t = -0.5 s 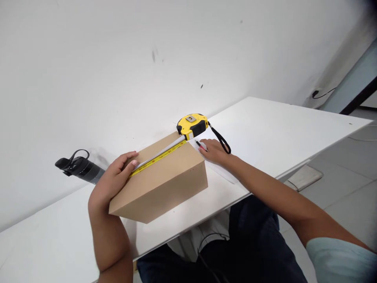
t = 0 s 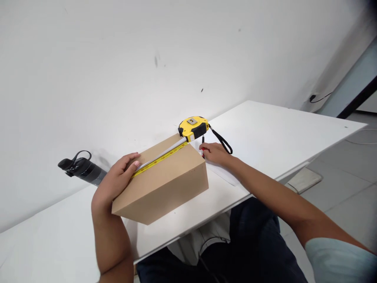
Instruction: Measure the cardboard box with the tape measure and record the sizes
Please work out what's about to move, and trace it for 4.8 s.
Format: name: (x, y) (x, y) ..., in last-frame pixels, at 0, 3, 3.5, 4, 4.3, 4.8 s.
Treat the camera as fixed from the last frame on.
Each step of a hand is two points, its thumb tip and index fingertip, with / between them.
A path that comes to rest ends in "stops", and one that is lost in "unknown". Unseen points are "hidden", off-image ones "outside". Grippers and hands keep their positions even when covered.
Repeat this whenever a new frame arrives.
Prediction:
red and black pen: (203, 145) hidden (212, 141) stops

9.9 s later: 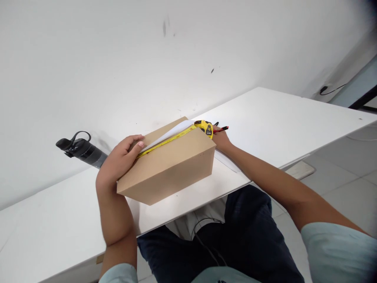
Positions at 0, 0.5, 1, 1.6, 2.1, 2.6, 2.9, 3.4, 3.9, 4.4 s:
yellow and black tape measure: (206, 128) (211, 129) (211, 128) (204, 96) (256, 85) (243, 103) (266, 85) (266, 75) (252, 78) (243, 81)
red and black pen: (220, 130) (228, 130) (234, 129) (226, 101) (276, 33) (293, 31) (305, 30) (299, 93) (286, 95) (282, 98)
left hand: (144, 140)/(145, 138) (144, 141)/(145, 139) (146, 141)/(147, 139) (146, 142)/(150, 141) (152, 144)/(149, 137) (153, 148)/(149, 138) (151, 145)/(148, 137) (144, 140)/(146, 137) (141, 139)/(143, 137) (138, 138)/(143, 142)
right hand: (204, 133)/(205, 134) (204, 128)/(201, 132) (214, 126)/(201, 130) (211, 80)/(208, 85) (312, 24)/(275, 53) (284, 31)/(244, 69) (357, 15)/(287, 48) (339, 17)/(296, 39) (293, 47)/(278, 58) (279, 53)/(263, 64)

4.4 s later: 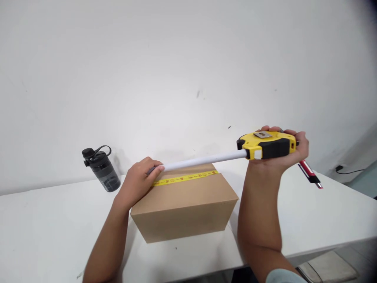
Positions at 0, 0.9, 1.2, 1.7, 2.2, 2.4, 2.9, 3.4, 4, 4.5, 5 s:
yellow and black tape measure: (266, 144) (234, 146) (235, 147) (224, 148) (194, 173) (196, 180) (199, 188) (201, 187) (199, 190) stops
red and black pen: (307, 171) (276, 164) (273, 164) (264, 158) (232, 164) (233, 167) (251, 159) (254, 154) (248, 170) hidden hidden
left hand: (161, 165)/(163, 170) (165, 168)/(165, 175) (169, 175)/(170, 175) (169, 174)/(170, 176) (176, 182)/(168, 185) (175, 184)/(170, 182) (180, 193)/(167, 193) (180, 195)/(171, 189) (180, 199)/(172, 187) (181, 199)/(174, 184) (181, 198)/(176, 184)
right hand: (301, 133)/(287, 137) (268, 128)/(250, 135) (273, 126)/(253, 132) (253, 124)/(234, 133) (217, 139)/(210, 148) (203, 150)/(200, 159) (231, 145)/(216, 150) (251, 151)/(251, 138) (247, 169)/(248, 157) unknown

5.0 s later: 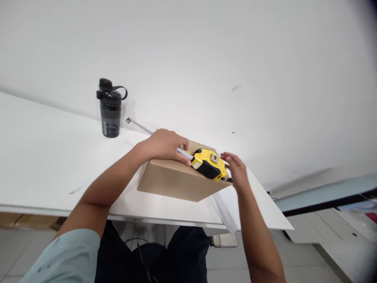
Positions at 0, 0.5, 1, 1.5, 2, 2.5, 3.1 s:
yellow and black tape measure: (209, 164) (208, 162) (226, 164) (238, 152) (242, 152) (251, 160) (246, 157)
left hand: (191, 162)/(183, 152) (190, 163)/(184, 149) (192, 158)/(188, 147) (191, 133)/(179, 140) (191, 140)/(183, 139) (192, 139)/(183, 142) (189, 141)/(180, 135)
right hand: (228, 154)/(221, 152) (215, 164)/(206, 157) (230, 168)/(253, 149) (268, 143)/(254, 145) (271, 148)/(247, 146) (284, 161)/(261, 157) (272, 158)/(253, 152)

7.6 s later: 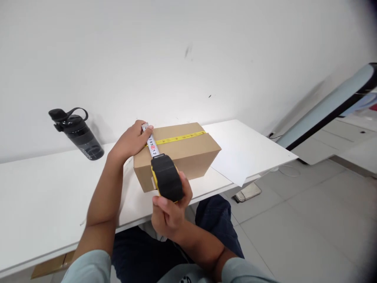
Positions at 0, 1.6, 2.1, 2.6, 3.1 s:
yellow and black tape measure: (167, 178) (167, 111) (162, 111) (205, 105) (205, 108)
brown cardboard box: (178, 153) hidden hidden (160, 163) (168, 162)
right hand: (160, 197)/(161, 196) (181, 101)/(176, 98) (178, 97)/(171, 95) (228, 91)/(217, 86) (228, 98)/(220, 88)

